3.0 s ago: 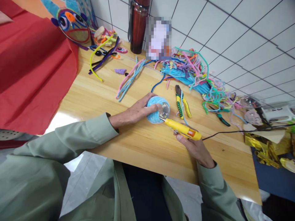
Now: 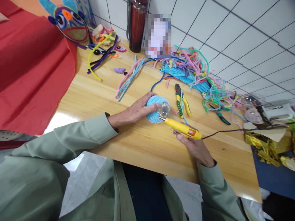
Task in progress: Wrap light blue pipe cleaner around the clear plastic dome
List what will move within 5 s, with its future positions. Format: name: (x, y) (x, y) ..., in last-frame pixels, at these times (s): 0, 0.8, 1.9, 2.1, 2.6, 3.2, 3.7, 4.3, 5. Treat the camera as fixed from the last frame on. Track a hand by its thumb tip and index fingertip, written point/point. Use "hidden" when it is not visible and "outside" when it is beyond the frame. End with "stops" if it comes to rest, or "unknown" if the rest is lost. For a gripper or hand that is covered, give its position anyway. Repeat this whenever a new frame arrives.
yellow hot glue gun: (184, 129) (183, 129) (183, 128) (184, 129) (183, 128) (219, 123) (207, 130) (207, 132) (207, 132)
left hand: (161, 105)/(160, 100) (161, 106)/(159, 99) (161, 106)/(160, 99) (161, 106)/(160, 99) (161, 106)/(160, 99) (161, 106)/(159, 100) (161, 107)/(159, 101) (159, 106)/(157, 99) (161, 112)/(160, 102)
right hand: (175, 135)/(173, 133) (174, 134)/(172, 134) (175, 134)/(173, 135) (175, 134)/(173, 134) (174, 133)/(174, 135) (209, 131)/(201, 125) (210, 135)/(211, 127) (158, 124)/(171, 102) (157, 125)/(169, 101)

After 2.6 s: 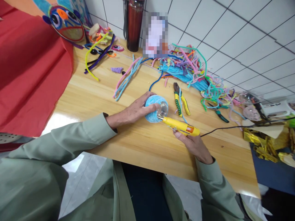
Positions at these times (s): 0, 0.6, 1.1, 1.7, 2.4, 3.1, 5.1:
clear plastic dome wrapped in light blue pipe cleaner: (156, 109) (156, 109) (156, 109) (157, 109) (158, 112) (160, 115) (169, 120)
yellow hot glue gun: (182, 127) (217, 121) (206, 128) (206, 131) stops
left hand: (160, 105)/(158, 98) (159, 105)/(157, 100) (159, 106)/(157, 101) (157, 106)/(156, 98) (159, 111)/(158, 101) (160, 112)/(158, 103) (162, 116)/(162, 107)
right hand: (173, 132)/(173, 134) (208, 129)/(200, 124) (209, 133)/(210, 125) (156, 123)/(169, 101) (156, 124)/(167, 100) (156, 131)/(169, 103) (166, 132)/(174, 108)

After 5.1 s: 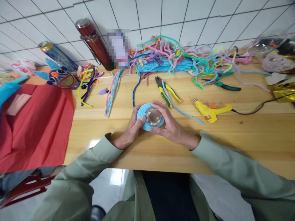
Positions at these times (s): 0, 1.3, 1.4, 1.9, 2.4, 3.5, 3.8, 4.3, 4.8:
left hand: (143, 116)/(145, 107) (150, 122)/(148, 108) (151, 124)/(148, 108) (148, 120)/(148, 107) (148, 119)/(148, 107) (149, 120)/(148, 107) (147, 118)/(147, 107) (148, 119)/(148, 107) (152, 123)/(147, 106)
right hand: (149, 131)/(149, 105) (150, 131)/(152, 109) (150, 131)/(153, 109) (153, 131)/(152, 106) (152, 133)/(150, 106) (154, 132)/(152, 107) (157, 130)/(151, 106) (158, 129)/(152, 105) (156, 129)/(151, 116)

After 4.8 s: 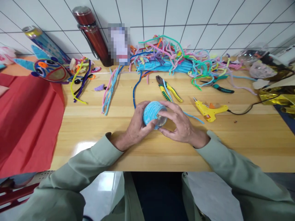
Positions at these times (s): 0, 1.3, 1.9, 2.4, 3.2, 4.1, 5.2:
clear plastic dome wrapped in light blue pipe cleaner: (155, 115) (156, 114) (156, 114) (156, 114) (157, 115) (156, 115) (148, 114)
right hand: (159, 127)/(157, 113) (160, 126)/(155, 118) (159, 125)/(154, 116) (160, 125)/(155, 117) (160, 124)/(156, 117) (161, 124)/(155, 117) (214, 112)/(205, 107)

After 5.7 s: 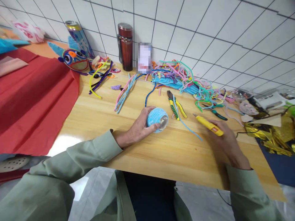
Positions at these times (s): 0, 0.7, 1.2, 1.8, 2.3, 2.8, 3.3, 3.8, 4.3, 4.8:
yellow hot glue gun: (210, 126) (186, 125) (184, 125) stops
right hand: (207, 128)/(205, 123) (181, 130)/(174, 128) (178, 133)/(172, 129) (178, 133)/(173, 132) (178, 132)/(174, 132) (178, 131)/(174, 133) stops

